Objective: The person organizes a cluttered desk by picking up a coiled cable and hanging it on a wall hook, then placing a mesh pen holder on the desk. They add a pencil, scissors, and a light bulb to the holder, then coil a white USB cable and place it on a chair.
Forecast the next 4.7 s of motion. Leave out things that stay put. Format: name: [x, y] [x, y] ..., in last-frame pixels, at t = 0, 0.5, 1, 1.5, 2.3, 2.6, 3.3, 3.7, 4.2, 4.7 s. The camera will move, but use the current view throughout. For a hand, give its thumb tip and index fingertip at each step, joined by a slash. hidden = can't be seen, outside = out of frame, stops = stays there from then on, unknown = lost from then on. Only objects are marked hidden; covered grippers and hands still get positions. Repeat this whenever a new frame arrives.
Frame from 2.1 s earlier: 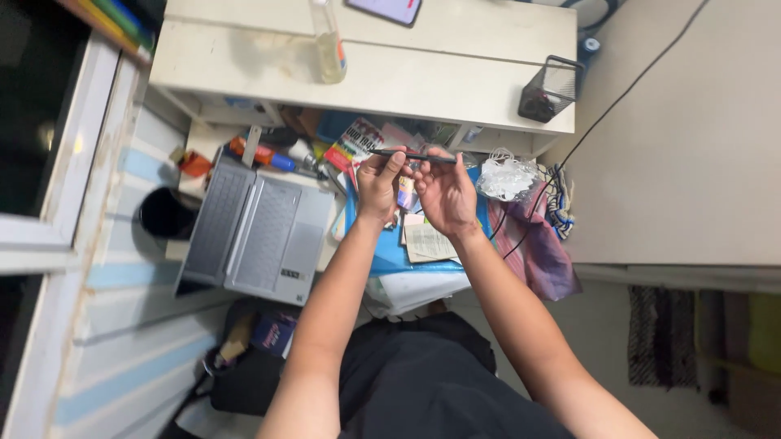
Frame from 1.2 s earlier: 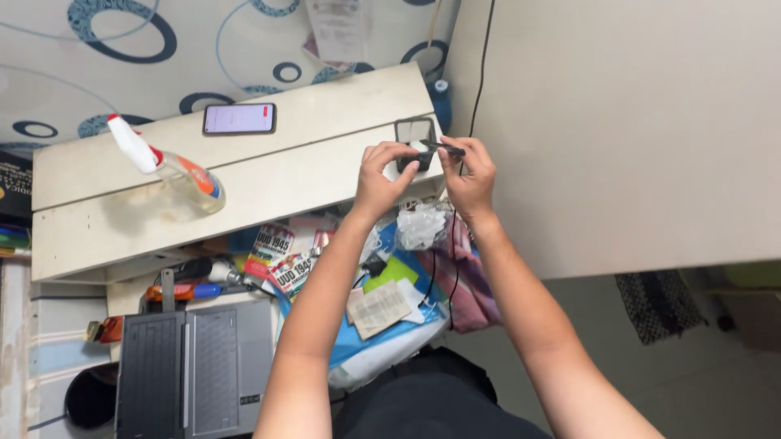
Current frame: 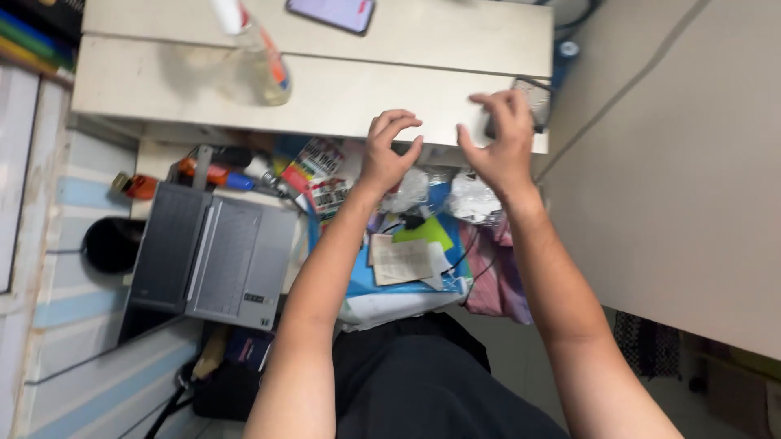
grey and black pen: hidden hidden hidden hidden [292, 185] [281, 183] [304, 179] [445, 154] [552, 105] [533, 113]
black mesh pen holder: [525, 107] [525, 107] [525, 107] [525, 107] [525, 107] [525, 107] [525, 107] [525, 107] [515, 114] [503, 108]
red and white UUD 1945 booklet: [314, 165] [314, 165] [312, 169] [329, 167] [353, 165] [354, 181] [312, 166] stops
left hand: [420, 137]/[420, 122] [306, 196]/[293, 182] [300, 179]/[286, 166] [332, 194]/[332, 188] [291, 180]/[284, 180] [283, 188]/[281, 190] [307, 190]/[305, 179] [430, 161]/[434, 149] [520, 124]/[531, 85] [503, 136]/[508, 75]
right hand: [460, 127]/[470, 97] [321, 211]/[314, 177] [347, 168]/[342, 157] [304, 174]/[308, 173] [297, 182]/[296, 179] [286, 179]/[285, 171] [307, 167]/[316, 157] [463, 155]/[472, 148] [554, 108]/[567, 96] [531, 117]/[538, 90]

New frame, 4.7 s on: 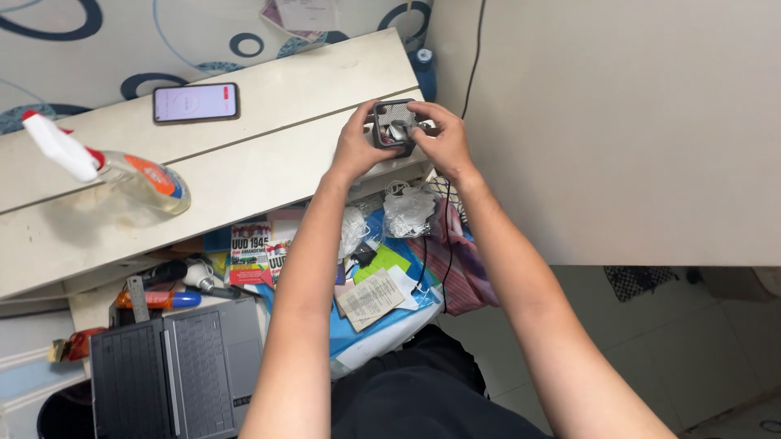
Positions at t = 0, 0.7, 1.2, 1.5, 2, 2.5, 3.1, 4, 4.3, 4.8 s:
black mesh pen holder: [394, 126] [234, 253] [215, 330] [217, 343] [221, 362] [222, 335] [214, 301] [215, 332] [210, 405] outside
yellow pencil: hidden hidden hidden hidden hidden hidden hidden [191, 291] [182, 369] outside
left hand: [402, 152]/[381, 100] [253, 279]/[195, 260] [230, 346]/[175, 350] [236, 356]/[181, 369] [247, 366]/[190, 389] [240, 339]/[190, 355] [222, 304]/[178, 308] [229, 340]/[175, 348] [233, 411]/outside outside
right hand: [415, 128]/[409, 104] [244, 274]/[231, 231] [227, 317]/[220, 307] [241, 319]/[231, 313] [264, 300]/[255, 296] [250, 285]/[244, 281] [235, 261]/[237, 257] [195, 283]/[190, 281] [170, 345]/[173, 347] outside

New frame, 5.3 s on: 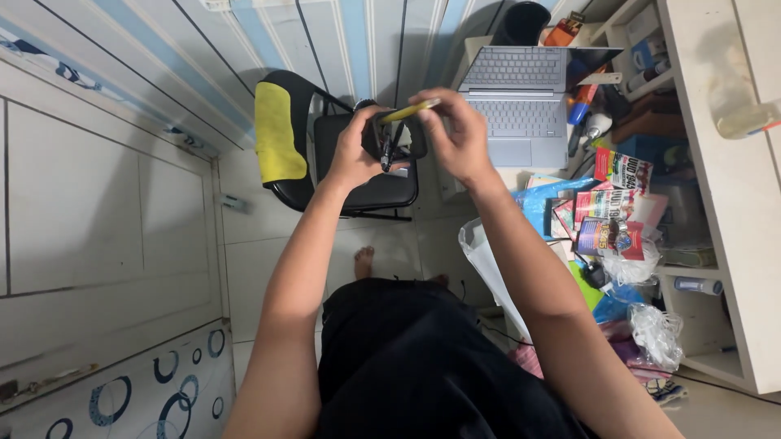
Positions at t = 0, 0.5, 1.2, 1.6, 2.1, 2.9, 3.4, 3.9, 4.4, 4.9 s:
black mesh pen holder: [393, 138] [398, 129] [427, 125] [426, 133] [429, 142] [443, 134] [446, 129] [445, 146] [458, 147] [466, 144]
yellow pencil: [408, 111] [399, 131] [428, 101] [413, 113] [433, 115] [448, 121] [439, 127] [464, 135] [452, 117] [456, 151]
metallic fidget spinner: hidden hidden hidden hidden hidden [446, 140] [450, 132] [453, 134] [455, 135] [532, 99]
left hand: [409, 164]/[387, 111] [415, 155]/[392, 104] [435, 153]/[417, 103] [434, 160]/[418, 111] [437, 170]/[429, 119] [454, 163]/[440, 110] [459, 154]/[442, 106] [447, 175]/[447, 127] [456, 172]/[453, 119] [463, 172]/[465, 148]
right hand: [419, 109]/[419, 94] [414, 153]/[417, 137] [435, 114]/[443, 69] [437, 140]/[432, 135] [439, 158]/[427, 153] [455, 138]/[452, 124] [466, 126]/[464, 115] [456, 164]/[455, 157] [471, 140]/[473, 137] [553, 106]/[558, 96]

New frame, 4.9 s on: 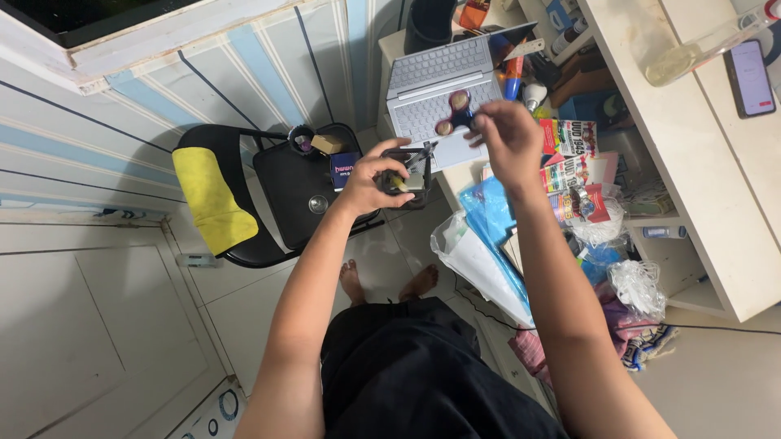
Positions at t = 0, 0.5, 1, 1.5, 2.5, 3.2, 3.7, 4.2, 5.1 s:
black mesh pen holder: [406, 173] [433, 170] [431, 169] [428, 175] [421, 173] [428, 153] [432, 147] [461, 146] [225, 110]
yellow pencil: [399, 183] [443, 180] [433, 163] [418, 149] [417, 162] [417, 164] [419, 163] [446, 162] [228, 130]
metallic fidget spinner: [459, 116] [435, 116] [429, 122] [428, 129] [427, 133] [427, 104] [428, 101] [456, 100] [194, 65]
small white eraser block: hidden [431, 184] [431, 177] [429, 184] hidden [454, 125] [449, 140] [494, 136] [302, 102]
left hand: [413, 202]/[407, 177] [441, 201]/[439, 127] [435, 197]/[427, 128] [437, 202]/[425, 136] [431, 200]/[427, 138] [434, 176]/[428, 111] [437, 168]/[429, 110] [459, 173]/[457, 110] [245, 128]/[192, 70]
right hand: [481, 119]/[484, 108] [447, 118]/[451, 109] [451, 162]/[452, 153] [438, 179]/[436, 183] [428, 179]/[437, 176] [455, 133]/[453, 114] [443, 143]/[445, 130] [502, 141]/[502, 118] [305, 92]/[307, 77]

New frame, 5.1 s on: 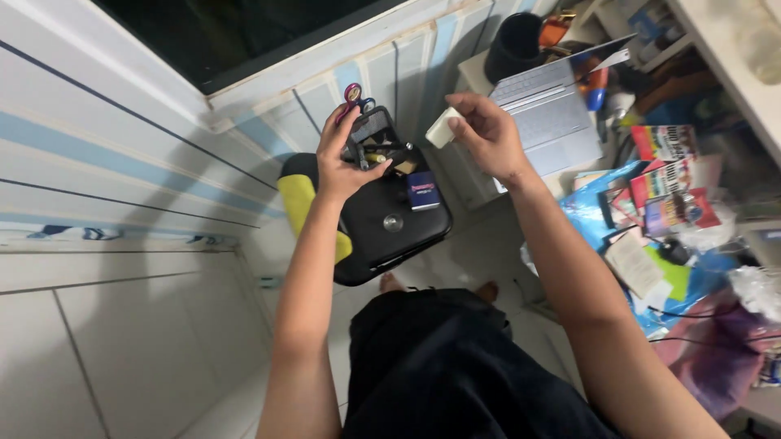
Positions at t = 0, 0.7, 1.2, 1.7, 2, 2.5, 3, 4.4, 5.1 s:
black mesh pen holder: [376, 140] [359, 213] [361, 182] [363, 158] [357, 152] [380, 149] [493, 209] [585, 303] [569, 281]
yellow pencil: [377, 157] [366, 228] [364, 192] [370, 165] [364, 155] [392, 154] [505, 218] [589, 285] [570, 270]
metallic fidget spinner: [354, 102] [324, 188] [333, 159] [343, 147] [335, 138] [364, 126] [485, 172] [594, 255] [612, 272]
small white eraser block: [443, 128] [418, 183] [411, 154] [390, 156] hidden hidden hidden hidden hidden
left hand: [390, 155]/[353, 107] [379, 218]/[327, 194] [377, 188]/[338, 161] [374, 169]/[346, 148] [368, 159]/[339, 139] [396, 161]/[367, 128] [504, 226]/[491, 176] [591, 326]/[585, 251] [573, 298]/[555, 222]
right hand: [449, 119]/[449, 105] [425, 179]/[421, 166] [417, 156]/[421, 147] [394, 158]/[394, 153] [390, 152]/[391, 146] [401, 131]/[399, 126] [515, 203]/[511, 190] [600, 248]/[590, 248] [632, 259]/[626, 252]

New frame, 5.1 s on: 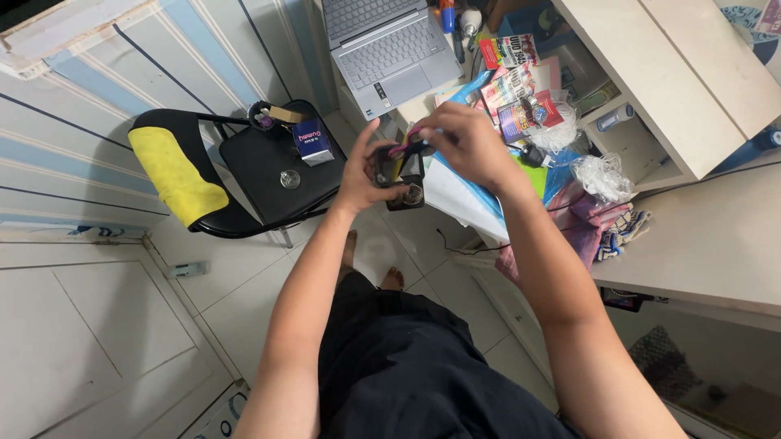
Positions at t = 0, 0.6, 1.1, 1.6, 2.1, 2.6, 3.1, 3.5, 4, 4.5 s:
black mesh pen holder: [400, 178] [392, 176] [371, 167] [371, 163] [376, 165] [375, 162] [378, 159] [379, 151] [376, 115] [398, 70]
yellow pencil: [399, 166] [389, 177] [379, 143] [381, 143] [382, 143] [384, 143] [387, 134] [391, 143] [388, 107] [409, 68]
metallic fidget spinner: [409, 146] [384, 156] hidden hidden hidden hidden hidden hidden hidden hidden
left hand: [408, 195]/[374, 119] [401, 195]/[373, 117] [388, 190]/[358, 117] [394, 189]/[370, 117] [396, 188]/[368, 113] [390, 189]/[369, 120] [397, 188]/[375, 118] [396, 180]/[374, 111] [388, 153]/[378, 86] [396, 106]/[403, 50]
right hand: [421, 128]/[417, 124] [387, 154]/[387, 152] [385, 166]/[388, 165] [369, 167]/[363, 158] [371, 153]/[367, 136] [377, 182]/[376, 171] [393, 194]/[392, 177] [397, 181]/[397, 169] [383, 138]/[382, 133] [394, 88]/[396, 81]

